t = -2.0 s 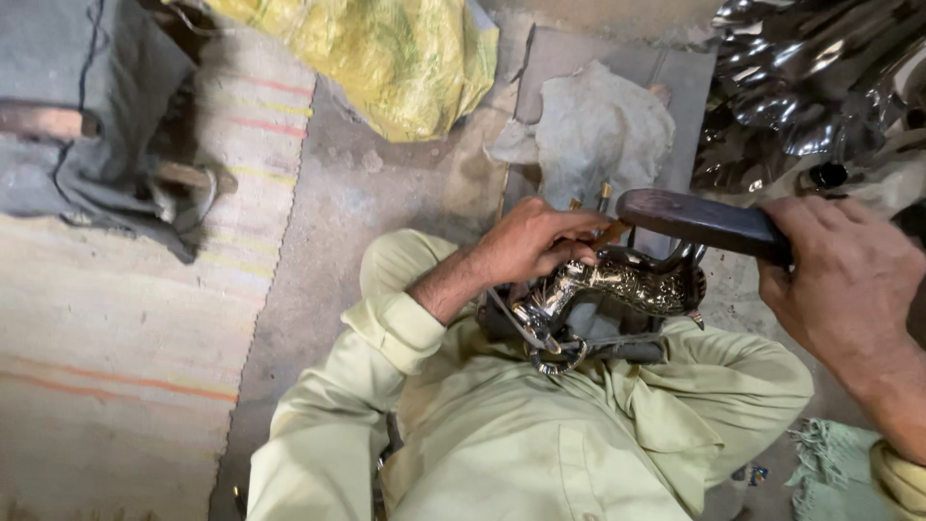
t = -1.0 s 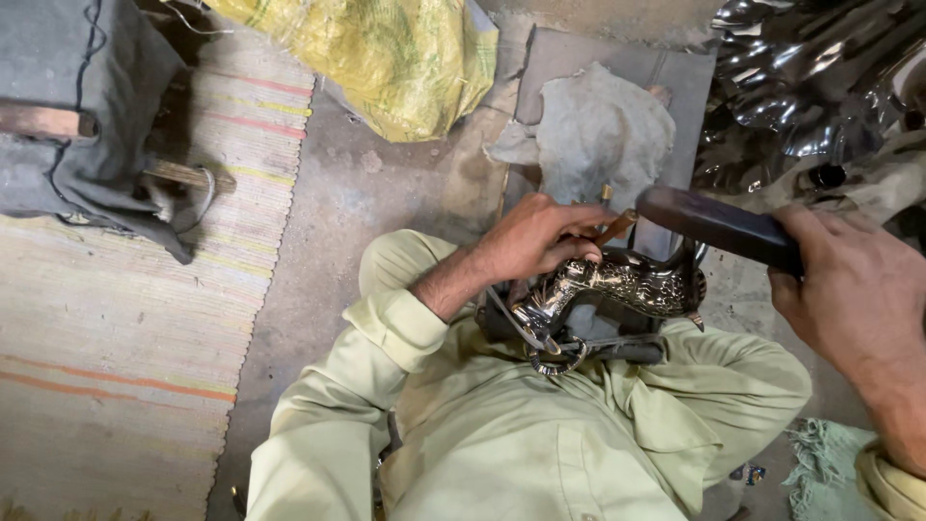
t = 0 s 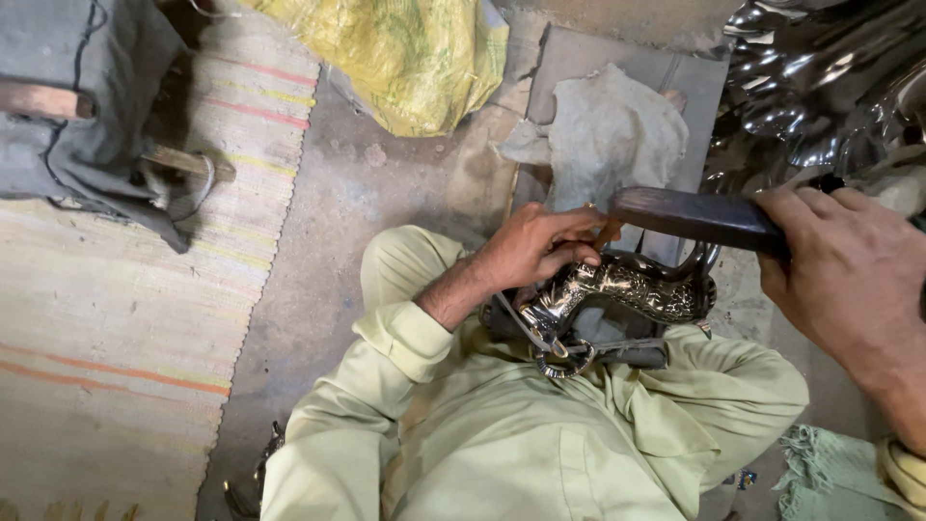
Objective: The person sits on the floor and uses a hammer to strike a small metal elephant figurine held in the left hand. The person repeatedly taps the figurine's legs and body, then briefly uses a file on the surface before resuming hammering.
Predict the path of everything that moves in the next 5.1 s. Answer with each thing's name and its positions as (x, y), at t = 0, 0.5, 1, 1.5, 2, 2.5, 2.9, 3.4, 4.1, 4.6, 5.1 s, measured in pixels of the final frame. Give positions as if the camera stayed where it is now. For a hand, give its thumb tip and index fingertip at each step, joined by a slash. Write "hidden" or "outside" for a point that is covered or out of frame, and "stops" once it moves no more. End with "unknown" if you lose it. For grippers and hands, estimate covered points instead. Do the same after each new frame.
engraved dark metal animal figurine: (622, 285) (624, 284) (624, 285) (619, 282) (609, 281) (596, 267) (606, 222) (594, 226) (579, 244) (576, 245) (572, 249)
dark wooden mallet stick: (752, 227) (763, 227) (763, 232) (760, 232) (700, 404) (673, 304) stops
small brown engraving chisel: (605, 236) (608, 236) (607, 233) (601, 228) (490, 299) (500, 309) (489, 243) (483, 256) (447, 233) (458, 243) (474, 207)
left hand: (594, 259)/(605, 221) (593, 260)/(609, 219) (599, 258)/(615, 217) (600, 249)/(609, 215) (494, 301)/(501, 293) (531, 327)/(503, 308) (521, 245)/(495, 247) (507, 265)/(490, 255) (480, 246)/(465, 226) (492, 253)/(480, 237) (480, 225)/(489, 198)
right hand: (770, 244)/(771, 203) (777, 248)/(783, 206) (792, 257)/(794, 218) (795, 254)/(791, 215) (689, 368)/(699, 358) (653, 232)/(642, 228) (690, 204)/(669, 212) (671, 208)/(643, 218) (696, 272)/(686, 294) unknown

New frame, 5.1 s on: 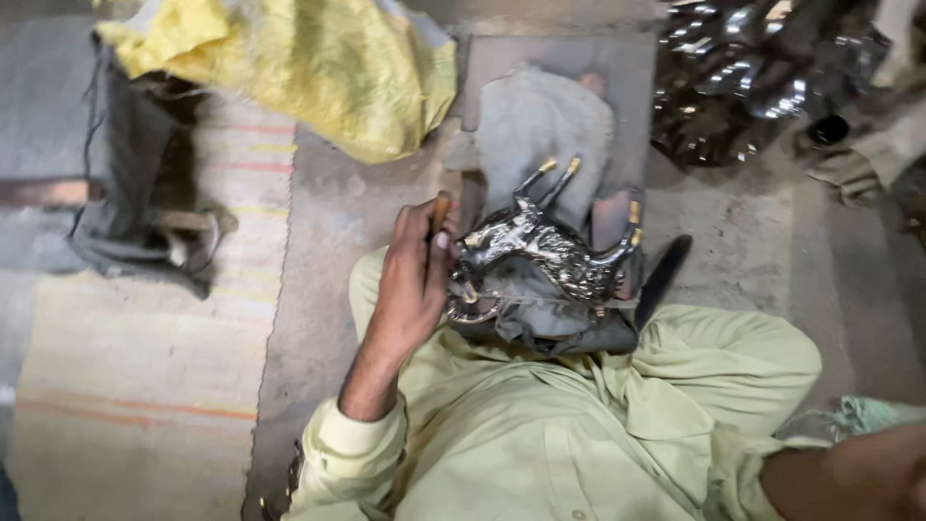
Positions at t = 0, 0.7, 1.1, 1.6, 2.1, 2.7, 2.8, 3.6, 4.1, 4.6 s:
engraved dark metal animal figurine: (541, 243) (543, 241) (541, 250) (555, 253) (558, 248) stops
dark wooden mallet stick: (658, 284) (670, 268) (742, 235) (703, 219) (690, 158) (696, 145) (691, 147) (710, 129) (692, 153) (695, 148)
small brown engraving chisel: (438, 219) (460, 224) (459, 211) (523, 201) (530, 195) stops
left hand: (447, 234)/(452, 207) (472, 242)/(468, 225) (480, 231)/(467, 203) (531, 221)/(517, 188) (538, 211)/(523, 180) stops

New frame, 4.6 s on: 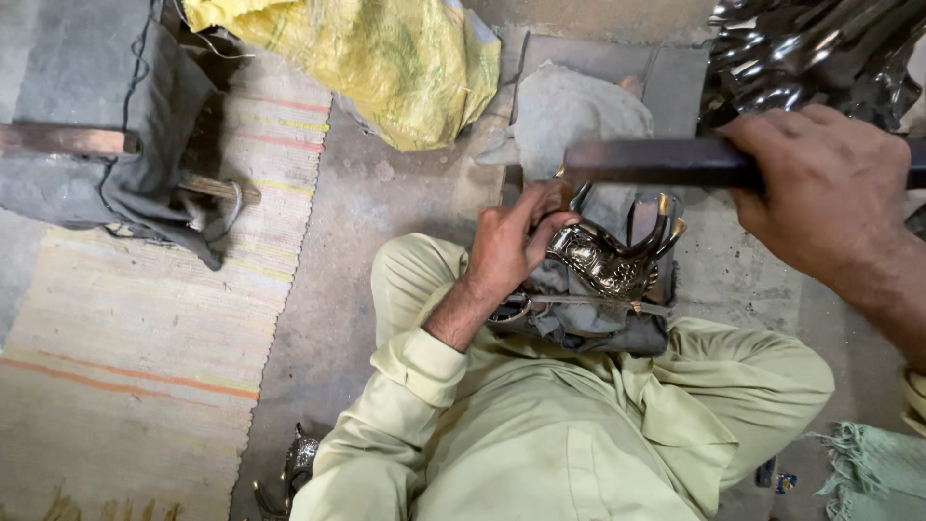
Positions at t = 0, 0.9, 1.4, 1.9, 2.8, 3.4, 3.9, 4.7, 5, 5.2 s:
dark wooden mallet stick: (734, 164) (737, 166) (751, 158) (737, 169) (746, 174) (749, 177) (735, 174) (742, 183) (780, 151) (748, 182)
small brown engraving chisel: (566, 197) (569, 208) (573, 207) (570, 202) (577, 212) (575, 211) (563, 215) (574, 216) (576, 206) (567, 215)
left hand: (569, 216)/(560, 180) (566, 225)/(559, 198) (573, 225)/(564, 193) (569, 222)/(561, 187) (572, 229)/(568, 200) (572, 225)/(567, 192) (560, 230)/(555, 200) (572, 230)/(571, 200) (571, 224)/(567, 192) (567, 230)/(563, 201)
right hand: (741, 174)/(746, 140) (738, 197)/(729, 148) (745, 181)/(755, 147) (753, 185)/(752, 142) (741, 201)/(747, 156) (748, 198)/(756, 160) (730, 191)/(735, 144) (753, 210)/(751, 168) (760, 187)/(761, 158) (780, 206)/(765, 164)

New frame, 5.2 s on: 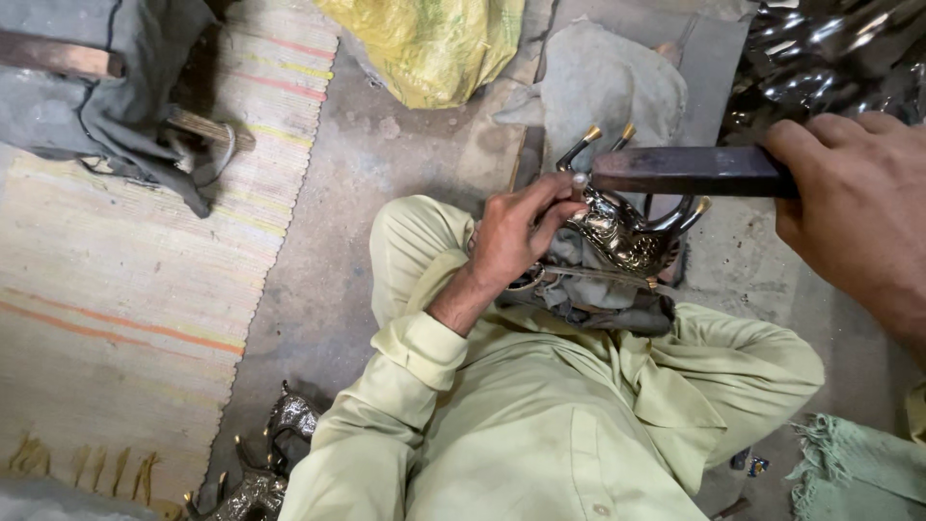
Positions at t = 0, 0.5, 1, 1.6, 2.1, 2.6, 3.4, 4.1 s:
dark wooden mallet stick: (764, 171) (749, 183) (764, 177) (764, 176) (755, 165) (747, 167) (754, 161) (743, 159)
right hand: (793, 198)/(785, 153) (774, 199)/(765, 154) (781, 186)/(779, 159) (762, 200)/(769, 166) (767, 187)/(764, 139) (764, 179)/(760, 143) (782, 185)/(770, 135) (768, 177)/(766, 133)

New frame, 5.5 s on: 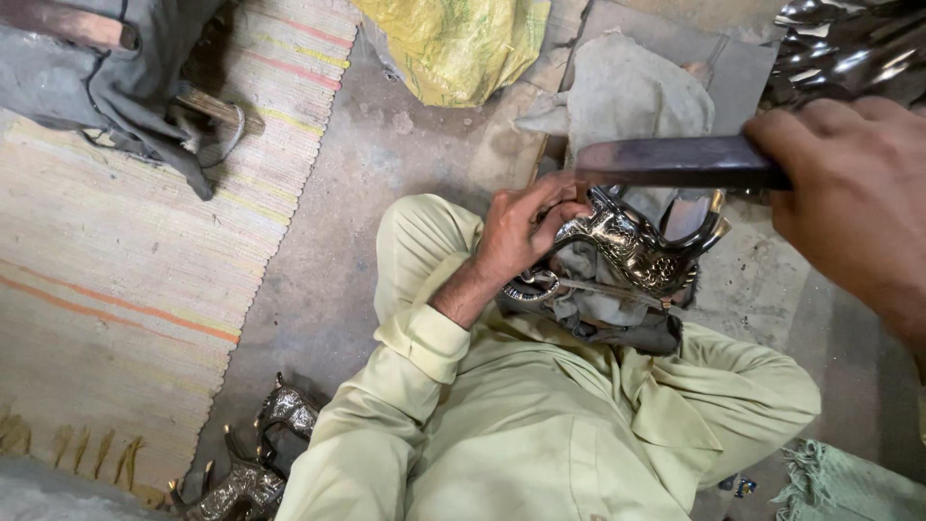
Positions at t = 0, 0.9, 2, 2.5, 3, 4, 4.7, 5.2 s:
dark wooden mallet stick: (752, 162) (747, 158) (748, 118) (774, 101) (792, 100) (753, 120) (762, 115) (778, 185)
small brown engraving chisel: (582, 191) (585, 192) (585, 179) (587, 180) (584, 174) (588, 171) (588, 168) (560, 146)
left hand: (567, 207)/(577, 171) (571, 203)/(580, 172) (575, 199)/(580, 159) (574, 202)/(585, 162) (574, 198)/(582, 162) (581, 191)/(593, 153) (580, 191)/(592, 152) (575, 179)/(575, 143)
right hand: (774, 170)/(773, 123) (783, 178)/(780, 133) (756, 159)/(762, 114) (751, 149)/(757, 99) (766, 149)/(767, 98) (770, 150)/(773, 110) (771, 148)/(782, 105) (737, 230)/(756, 188)

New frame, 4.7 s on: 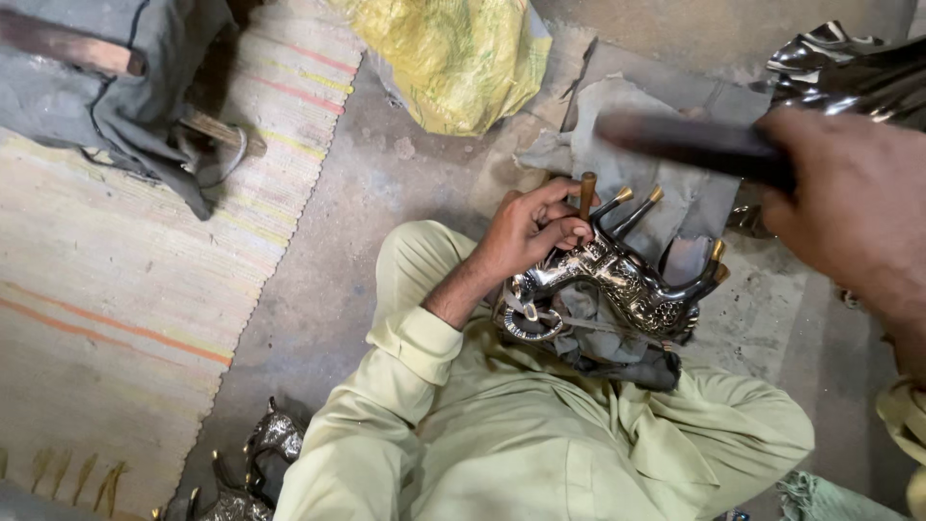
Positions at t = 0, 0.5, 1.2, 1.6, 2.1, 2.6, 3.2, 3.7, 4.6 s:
engraved dark metal animal figurine: (616, 275) (604, 274) (598, 276) stops
dark wooden mallet stick: (755, 155) (770, 220) (766, 229) (765, 230) (767, 233) (777, 232) (756, 247) (752, 252) (763, 220)
small brown engraving chisel: (586, 198) (559, 176) (611, 209) stops
left hand: (578, 220)/(590, 183) (573, 209)/(574, 174) (605, 235)/(612, 191) (600, 233)/(607, 190) (601, 238)/(609, 193) stops
right hand: (764, 187)/(775, 146) (731, 262)/(749, 222) (759, 244)/(773, 198) (759, 241)/(772, 205) (757, 243)/(777, 209) (750, 244)/(771, 219) (752, 250)/(770, 230) (737, 254)/(758, 227) (749, 221)/(767, 199)

